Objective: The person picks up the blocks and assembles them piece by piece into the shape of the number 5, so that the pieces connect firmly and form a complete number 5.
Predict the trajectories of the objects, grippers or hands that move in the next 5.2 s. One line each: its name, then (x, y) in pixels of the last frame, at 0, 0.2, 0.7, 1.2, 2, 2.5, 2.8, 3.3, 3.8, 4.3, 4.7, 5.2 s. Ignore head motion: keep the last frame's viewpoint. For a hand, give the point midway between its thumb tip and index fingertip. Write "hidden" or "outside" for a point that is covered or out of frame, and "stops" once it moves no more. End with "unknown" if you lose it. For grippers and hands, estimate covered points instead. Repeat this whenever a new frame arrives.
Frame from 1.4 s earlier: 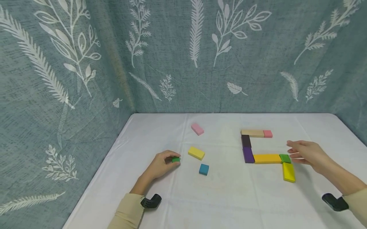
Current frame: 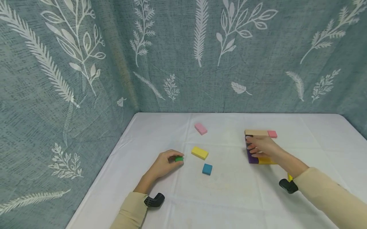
pale yellow rectangular block: (200, 153) (200, 153) (200, 153) (200, 153) (200, 153) (198, 151) (198, 152) (208, 150) (225, 151) (241, 154) (252, 157) (267, 169)
right hand: (237, 140) (232, 141) (221, 144) (208, 144) (194, 147) (190, 151) (190, 152) (199, 150) (215, 148) (230, 150) (241, 152) (257, 162)

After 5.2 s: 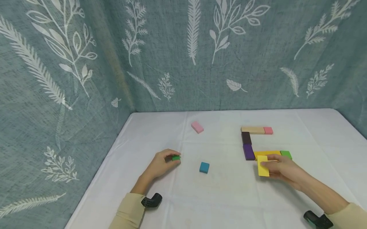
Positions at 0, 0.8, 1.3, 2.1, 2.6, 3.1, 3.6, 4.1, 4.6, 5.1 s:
pale yellow rectangular block: (263, 166) (279, 183) (288, 187) (292, 187) (291, 187) (286, 188) stops
right hand: (253, 159) (271, 175) (281, 179) (284, 177) (285, 178) (289, 162) (269, 144) (249, 132) (234, 127) (219, 123)

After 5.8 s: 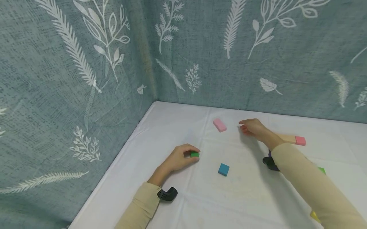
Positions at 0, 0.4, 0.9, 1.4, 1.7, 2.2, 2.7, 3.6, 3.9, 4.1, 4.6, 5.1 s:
light pink rectangular block: (220, 125) (220, 125) (220, 125) (219, 125) (217, 125) (214, 128) (213, 128) (218, 127) (227, 127) (234, 129) (248, 140) (262, 154)
right hand: (232, 122) (224, 122) (218, 121) (212, 122) (209, 122) (204, 123) (203, 128) (210, 126) (218, 127) (224, 129) (237, 139) (250, 152)

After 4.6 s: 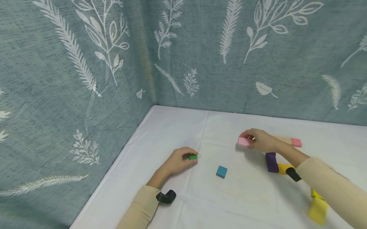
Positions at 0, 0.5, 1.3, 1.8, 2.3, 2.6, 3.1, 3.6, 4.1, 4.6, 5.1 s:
light pink rectangular block: (245, 142) (259, 155) (279, 185) (286, 206) (294, 216) (298, 218) (301, 220) stops
right hand: (235, 141) (247, 154) (266, 181) (273, 200) (279, 210) (282, 214) (283, 216) (284, 217) (285, 217) (284, 213) (282, 210)

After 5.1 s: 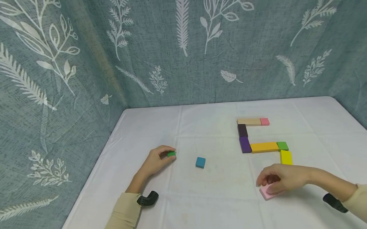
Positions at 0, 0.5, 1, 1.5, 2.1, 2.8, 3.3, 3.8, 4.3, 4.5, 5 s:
blue square block: (200, 162) (200, 162) (200, 162) (200, 162) (200, 162) (200, 163) (201, 163) (218, 164) (235, 168) (239, 173) (244, 180)
right hand: (253, 185) (248, 176) (236, 159) (218, 153) (197, 154) (188, 162) (191, 162) (207, 162) (223, 167) (227, 171) (231, 180)

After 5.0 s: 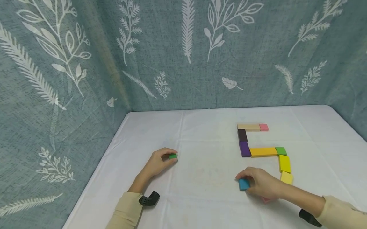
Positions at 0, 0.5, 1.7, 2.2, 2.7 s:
blue square block: (244, 184) (248, 187) (253, 190) (255, 193) (256, 194)
small green block: (173, 156) (176, 157) (214, 177) (227, 183) (239, 187)
left hand: (170, 155) (174, 156) (211, 177) (224, 183) (235, 187)
right hand: (232, 183) (234, 185) (239, 188) stops

